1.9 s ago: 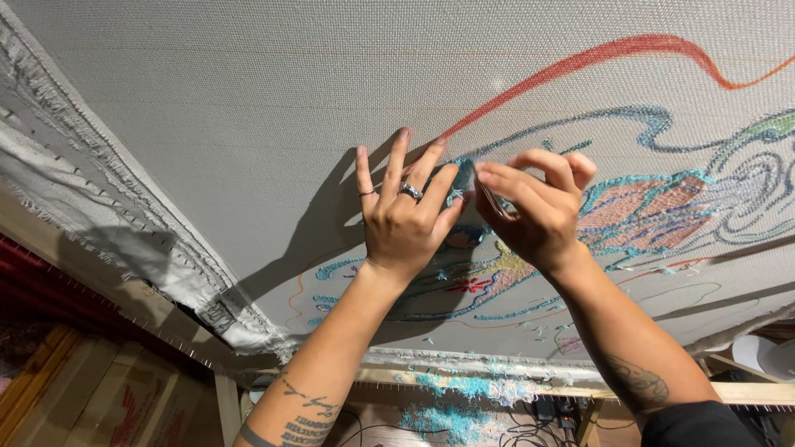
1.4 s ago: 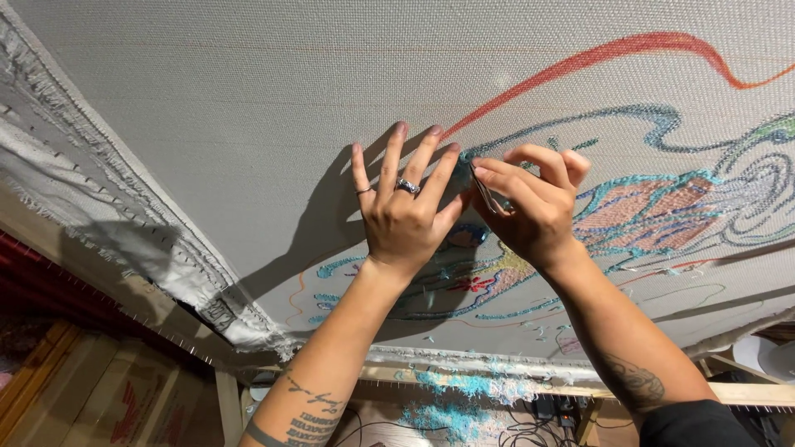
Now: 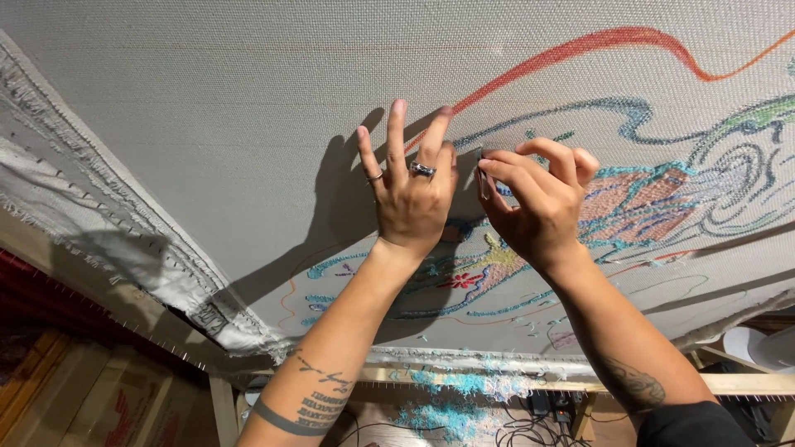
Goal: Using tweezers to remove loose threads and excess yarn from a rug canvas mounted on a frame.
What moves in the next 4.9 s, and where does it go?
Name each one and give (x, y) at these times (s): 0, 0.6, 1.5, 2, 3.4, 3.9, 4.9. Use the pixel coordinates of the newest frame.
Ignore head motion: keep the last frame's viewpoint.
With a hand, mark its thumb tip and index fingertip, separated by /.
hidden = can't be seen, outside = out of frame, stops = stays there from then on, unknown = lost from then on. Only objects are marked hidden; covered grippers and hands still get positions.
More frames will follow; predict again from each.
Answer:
metal tweezers: (483, 178) (495, 167) (534, 144) (543, 151) (570, 199) stops
left hand: (446, 142)/(446, 143) (450, 163)/(442, 160) (456, 174)/(449, 175) (462, 184)/(451, 184) (457, 197)/(453, 193) (469, 185)/(444, 179) (465, 196)/(454, 196)
right hand: (485, 164)/(480, 166) (486, 159)/(488, 156) (513, 152)/(527, 136) (524, 155)/(534, 143) (542, 195)/(552, 188) (550, 195)/(560, 189) (551, 193)/(560, 187)

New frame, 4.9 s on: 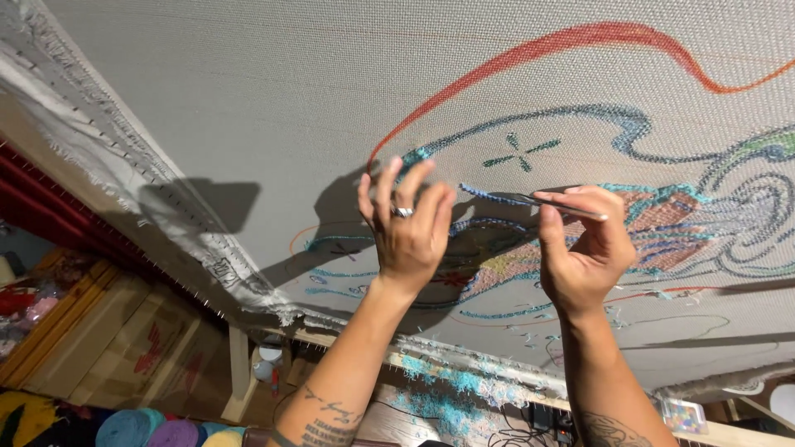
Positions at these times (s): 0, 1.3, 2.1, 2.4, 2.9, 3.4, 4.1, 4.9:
metal tweezers: (565, 207) (535, 215) (444, 189) (451, 198) (450, 194) (498, 209) (486, 197) (460, 200)
left hand: (456, 192)/(446, 190) (467, 202)/(424, 144) (450, 203)/(417, 148) (448, 194)/(425, 140) (451, 196)/(429, 141) (458, 200)/(433, 146) stops
right hand: (543, 202)/(555, 197) (527, 199)/(525, 193) (442, 173)/(436, 174) (439, 178)/(438, 180) (444, 175)/(444, 179) (479, 189)/(486, 192) (474, 178)/(476, 189) (446, 176)/(451, 187)

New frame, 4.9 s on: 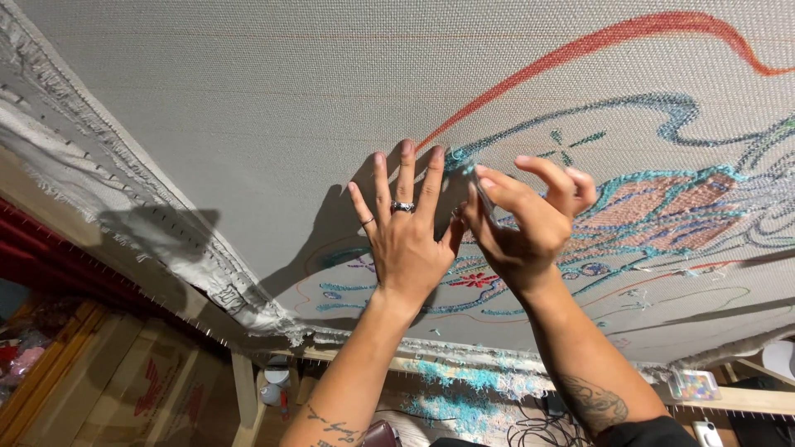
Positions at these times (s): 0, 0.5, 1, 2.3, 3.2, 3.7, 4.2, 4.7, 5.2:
metal tweezers: (484, 201) (510, 193) (498, 189) (522, 194) (489, 188) (521, 191) (488, 184) (503, 186) (482, 179)
left hand: (469, 207)/(444, 151) (462, 211)/(443, 157) (460, 219)/(446, 163) (463, 164)/(466, 155) (456, 194)/(445, 192) (462, 155)/(454, 152) (442, 169)/(430, 165) (454, 180)/(438, 180) (452, 173)/(435, 165)
right hand: (468, 178)/(475, 188) (493, 173)/(498, 182) (490, 171)/(490, 177) (499, 179)/(512, 184) (474, 169)/(479, 173) (497, 175)/(510, 181) (461, 169)/(473, 174) (485, 176)/(499, 182) (461, 158)/(469, 170)

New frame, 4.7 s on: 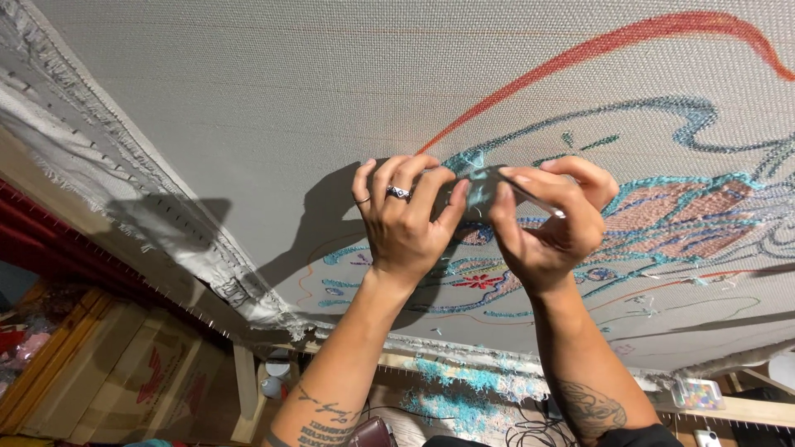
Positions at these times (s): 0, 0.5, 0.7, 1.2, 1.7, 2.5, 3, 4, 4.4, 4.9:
metal tweezers: (515, 187) (495, 180) (516, 194) (495, 190) (481, 185) (536, 212) (490, 194) (507, 203) (491, 193) (527, 199)
left hand: (466, 179)/(449, 179) (464, 173)/(447, 163) (462, 177)/(447, 167) (463, 182)/(448, 171) (460, 184)/(449, 171) (471, 163)/(466, 161) (458, 172)/(440, 164) (445, 170)/(432, 169) (435, 185)/(444, 179) (477, 158)/(460, 157)
right hand: (498, 177)/(512, 183) (474, 157)/(482, 170) (495, 174)/(506, 181) (479, 162)/(484, 174) (466, 165)/(473, 176) (515, 194)/(528, 202) (472, 178)/(482, 182) (479, 184)/(493, 188) (466, 170)/(474, 180) (502, 185)/(518, 190)

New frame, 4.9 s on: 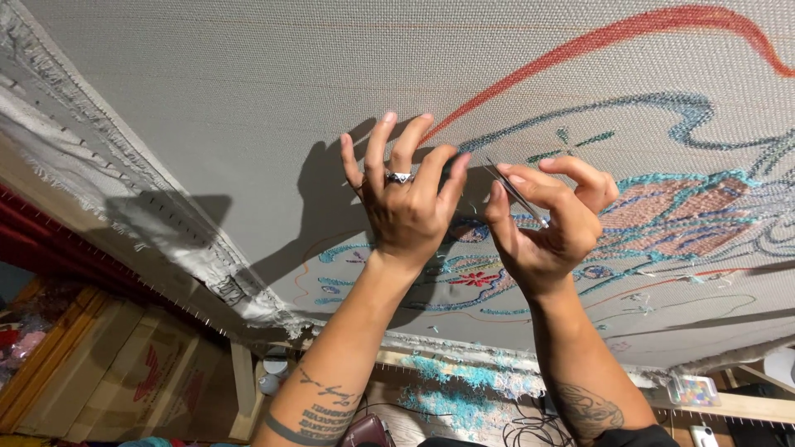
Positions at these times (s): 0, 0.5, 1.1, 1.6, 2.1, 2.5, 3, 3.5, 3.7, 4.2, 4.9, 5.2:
metal tweezers: (517, 194) (507, 193) (491, 185) (526, 194) (486, 185) (495, 184) (503, 193) (481, 188) (481, 197) (467, 184) (469, 184) (483, 200)
left hand: (468, 153)/(451, 152) (435, 152)/(423, 155) (444, 163)/(434, 155) (454, 141)/(451, 142) (421, 149)/(413, 149) (447, 167)/(435, 163) (446, 138)/(441, 144) (439, 154)/(436, 156) (442, 163)/(437, 163) (451, 162)/(433, 132) (448, 168)/(433, 130) (448, 169)/(433, 132)
right hand: (492, 179)/(508, 184) (486, 174)/(497, 179) (471, 163)/(476, 174) (504, 173)/(518, 180) (468, 174)/(479, 179) (473, 159)/(480, 166) (483, 177)/(493, 181) (462, 172)/(474, 175) (459, 181)/(471, 182) (453, 161)/(459, 167) (454, 161)/(460, 169) (465, 178)/(471, 185)

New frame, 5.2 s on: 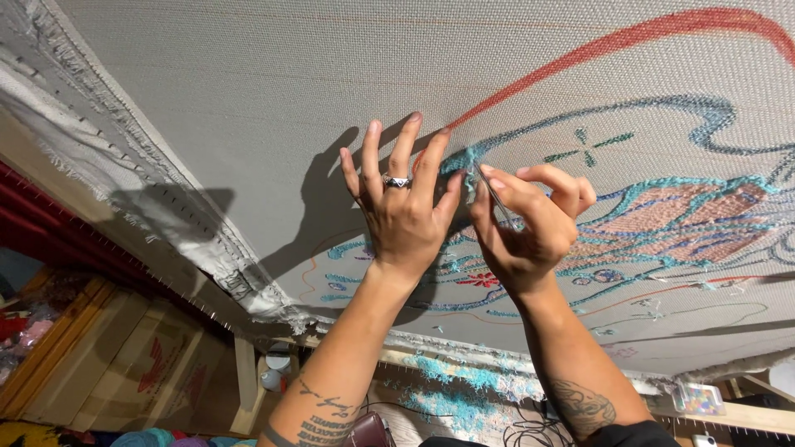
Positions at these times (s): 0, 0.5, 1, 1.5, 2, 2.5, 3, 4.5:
metal tweezers: (497, 201) (533, 199) (524, 199) (523, 203) (525, 197) (485, 185) (525, 196) (483, 178)
turquoise yarn strand: (471, 175) (469, 168) (451, 183) (448, 190) (437, 196) (439, 218) hidden hidden
left hand: (461, 169)/(447, 131) (468, 153)/(464, 147) (456, 179)/(451, 168) (456, 184)/(451, 178) (442, 190)/(439, 192) (433, 215)/(441, 192) (470, 173)/(451, 161) (452, 195)/(447, 179)
right hand: (479, 179)/(485, 186) (511, 178)/(527, 186) (503, 180)/(515, 188) (504, 186)/(514, 190) (504, 181)/(515, 188) (467, 171)/(477, 178) (501, 195)/(519, 189) (465, 161)/(476, 170)

